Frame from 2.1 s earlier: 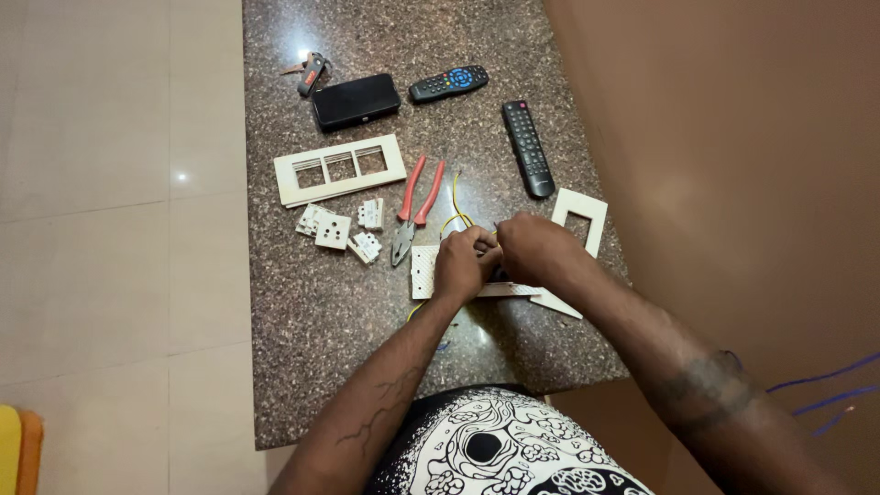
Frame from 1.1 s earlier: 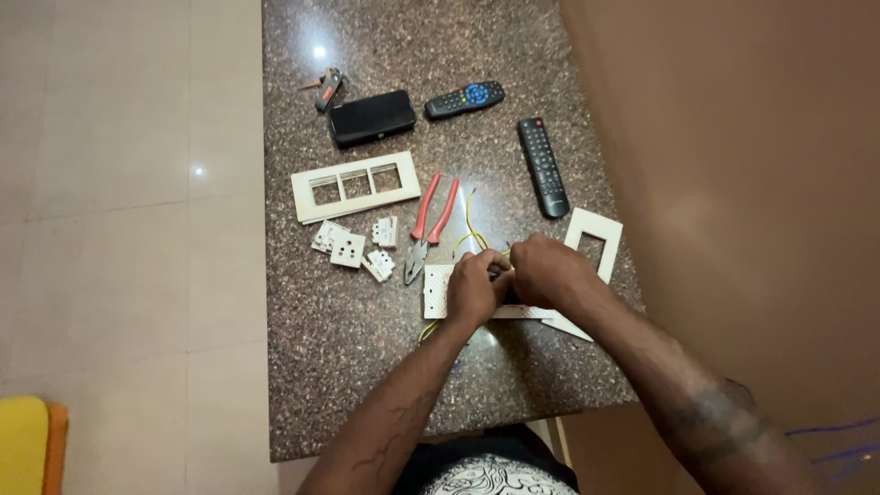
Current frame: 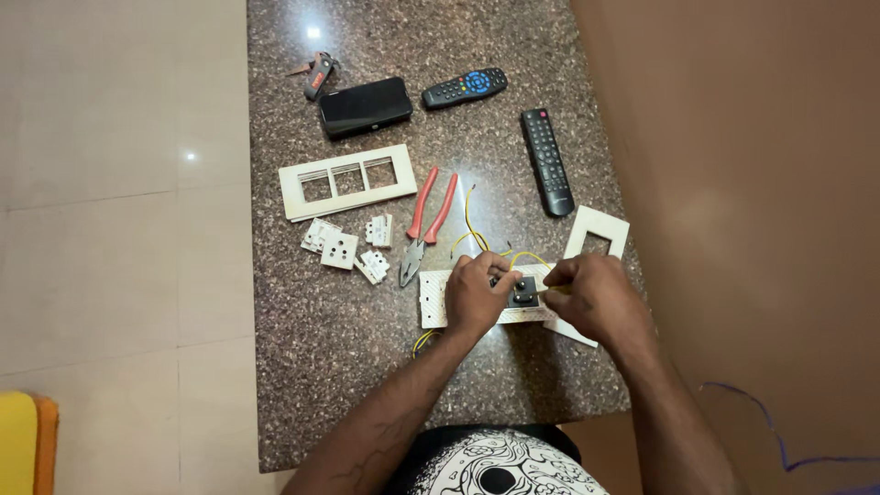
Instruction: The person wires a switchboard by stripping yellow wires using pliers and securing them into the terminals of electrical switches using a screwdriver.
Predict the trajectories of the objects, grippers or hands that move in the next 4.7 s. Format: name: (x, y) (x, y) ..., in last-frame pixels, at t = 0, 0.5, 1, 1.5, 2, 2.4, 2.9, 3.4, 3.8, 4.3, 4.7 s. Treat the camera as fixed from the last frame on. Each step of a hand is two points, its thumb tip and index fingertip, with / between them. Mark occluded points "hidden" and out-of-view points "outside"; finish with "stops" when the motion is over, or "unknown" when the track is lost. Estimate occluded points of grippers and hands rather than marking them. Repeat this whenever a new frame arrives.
small yellow screwdriver: (557, 289) (549, 300) (549, 304) (544, 305) (547, 304) (548, 301) (554, 298) (551, 297) hidden hidden hidden
right hand: (551, 298)/(554, 283) (544, 309)/(540, 296) (550, 310)/(540, 302) (548, 313)/(537, 302) (549, 316)/(539, 302) (537, 310)/(536, 298) (544, 309)/(545, 296) (542, 306)/(542, 294) (536, 301)/(548, 299) (537, 299)/(551, 300) (543, 298)/(552, 298)

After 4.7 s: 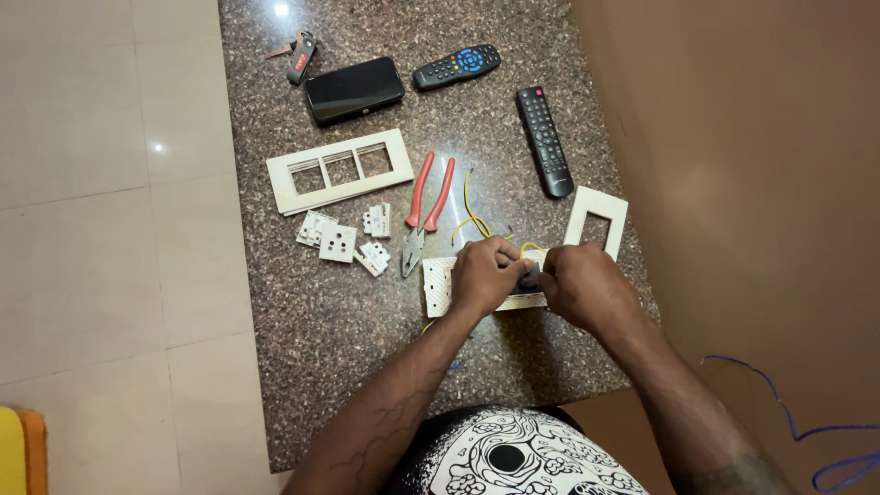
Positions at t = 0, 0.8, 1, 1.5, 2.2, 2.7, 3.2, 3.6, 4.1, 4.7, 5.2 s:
left hand: (529, 265)/(514, 262) (523, 268)/(516, 262) (524, 267)/(514, 260) (522, 271)/(515, 261) (527, 266)/(513, 263) (525, 271)/(514, 262) (526, 276)/(520, 268) (523, 277)/(524, 268) (519, 271)/(530, 257) (523, 266)/(524, 254) (523, 276)/(529, 248)
right hand: (546, 280)/(555, 280) (541, 281)/(552, 285) (544, 282)/(553, 285) (546, 280)/(552, 281) (550, 281)/(554, 279) (548, 284)/(554, 282) (545, 286)/(554, 287) (546, 287)/(555, 289) (546, 289)/(556, 291) (549, 284)/(561, 283) (558, 271)/(548, 257)

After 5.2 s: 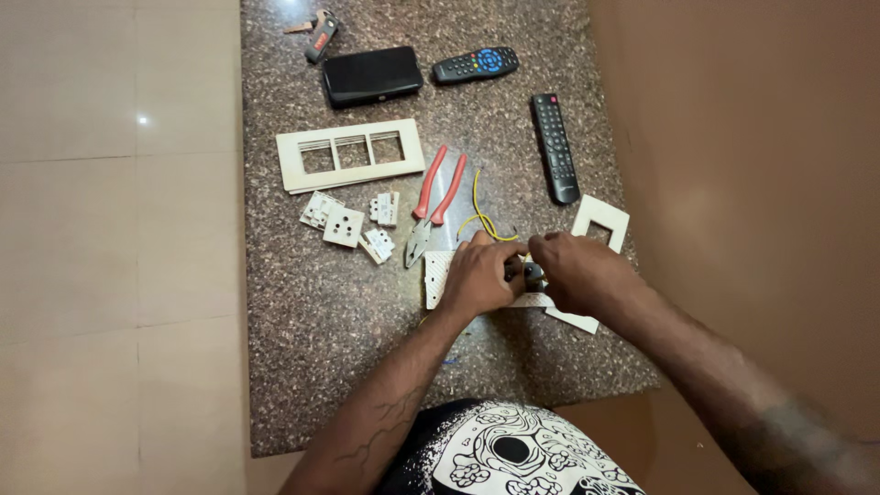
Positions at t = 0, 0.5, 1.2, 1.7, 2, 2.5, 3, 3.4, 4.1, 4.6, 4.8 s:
left hand: (521, 279)/(529, 251) (530, 300)/(527, 244) (522, 289)/(530, 249) stops
right hand: (556, 277)/(548, 262) (544, 272)/(546, 262) (557, 273)/(552, 280) (548, 283)/(542, 255) (548, 276)/(534, 260) (556, 281)/(548, 286) (551, 278)/(552, 272) (550, 279)/(542, 284) (554, 284)/(550, 282) (563, 288)/(550, 283) (553, 281)/(539, 282)

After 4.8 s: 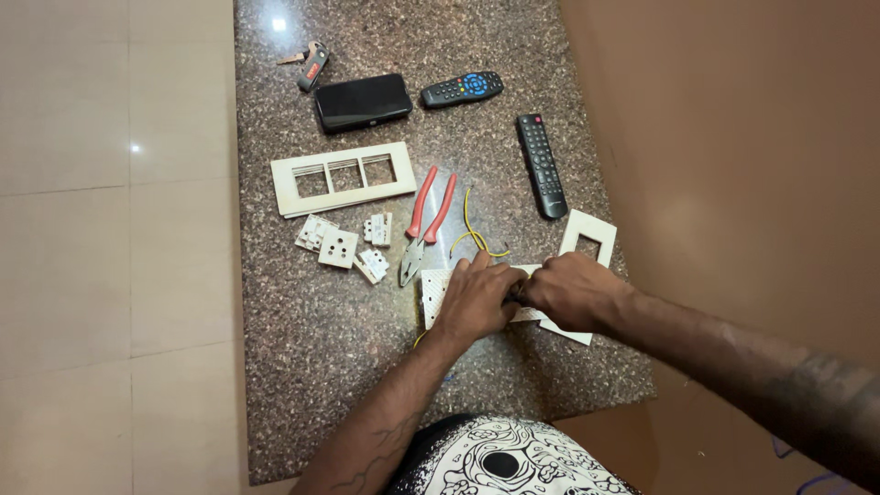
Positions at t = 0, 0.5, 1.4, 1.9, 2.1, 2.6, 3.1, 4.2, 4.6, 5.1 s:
right hand: (542, 297)/(528, 299) (543, 304)/(527, 300) (549, 303)/(556, 304) (544, 308)/(549, 284) (543, 306)/(537, 297) (532, 306)/(553, 303) (549, 311)/(550, 312) (552, 313)/(554, 317) (550, 316)/(557, 311) (548, 317)/(546, 318)

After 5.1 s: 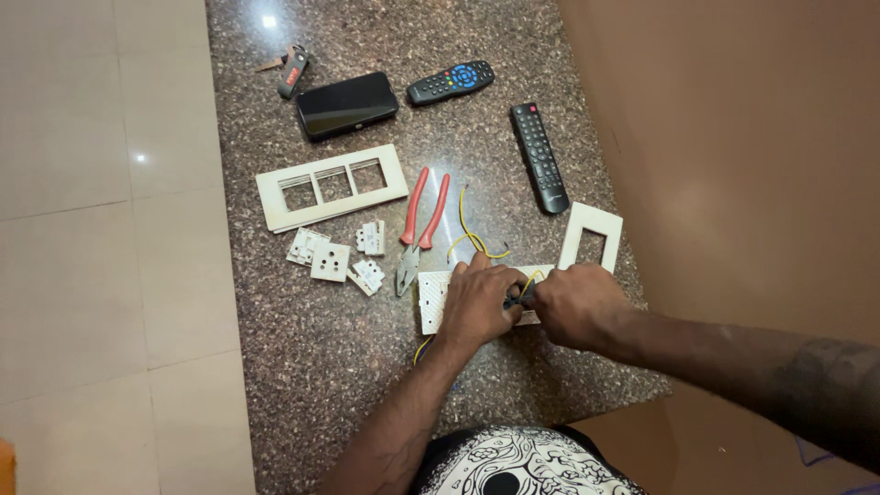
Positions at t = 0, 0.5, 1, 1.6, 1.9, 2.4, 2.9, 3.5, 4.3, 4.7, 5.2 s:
left hand: (516, 312)/(521, 287) (514, 310)/(523, 287) (518, 311)/(527, 291) (517, 312)/(522, 283) (520, 313)/(518, 290) (517, 312)/(520, 286) (514, 311)/(515, 293) (517, 315)/(510, 286) (521, 316)/(515, 296) (520, 317)/(506, 289) (519, 316)/(502, 289)
right hand: (553, 313)/(551, 314) (550, 310)/(534, 296) (540, 302)/(558, 296) (537, 302)/(538, 289) (528, 295)/(531, 287) (522, 303)/(526, 289) (525, 293)/(539, 291) (522, 296)/(523, 287) (510, 287)/(534, 282) (521, 301)/(522, 285) (525, 301)/(521, 289)

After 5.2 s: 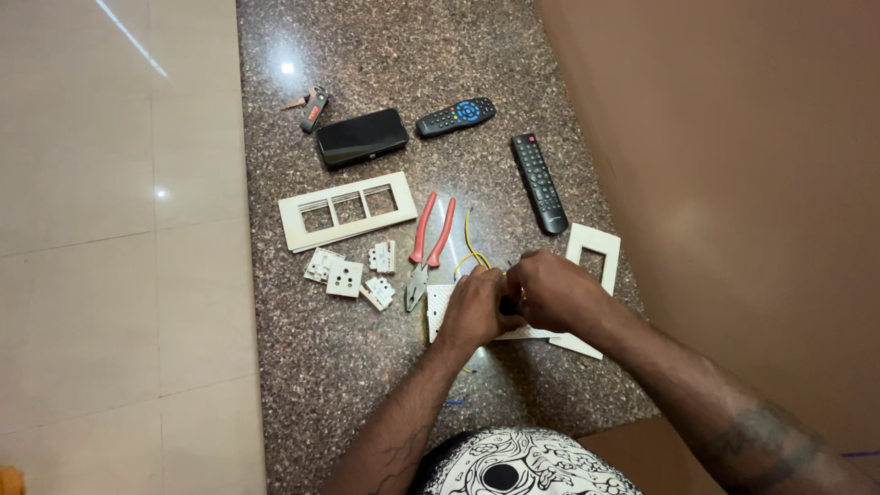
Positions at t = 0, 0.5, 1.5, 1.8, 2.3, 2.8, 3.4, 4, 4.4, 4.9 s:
short yellow wire: hidden hidden hidden (537, 289) (534, 286) (552, 274) (515, 271) (531, 303) (530, 303) (525, 300)
small yellow screwdriver: (523, 294) (525, 295) (531, 295) (554, 299) (583, 305) (598, 272) (546, 268) (527, 318) (530, 315) (541, 294)
right hand: (522, 308)/(519, 298) (521, 307)/(526, 296) (518, 306)/(524, 293) (549, 279)/(548, 271) (559, 325)/(569, 318) (586, 262)/(567, 267) (514, 266)/(517, 271) (538, 317)/(535, 312) (539, 313)/(534, 311) (535, 304)/(529, 299)

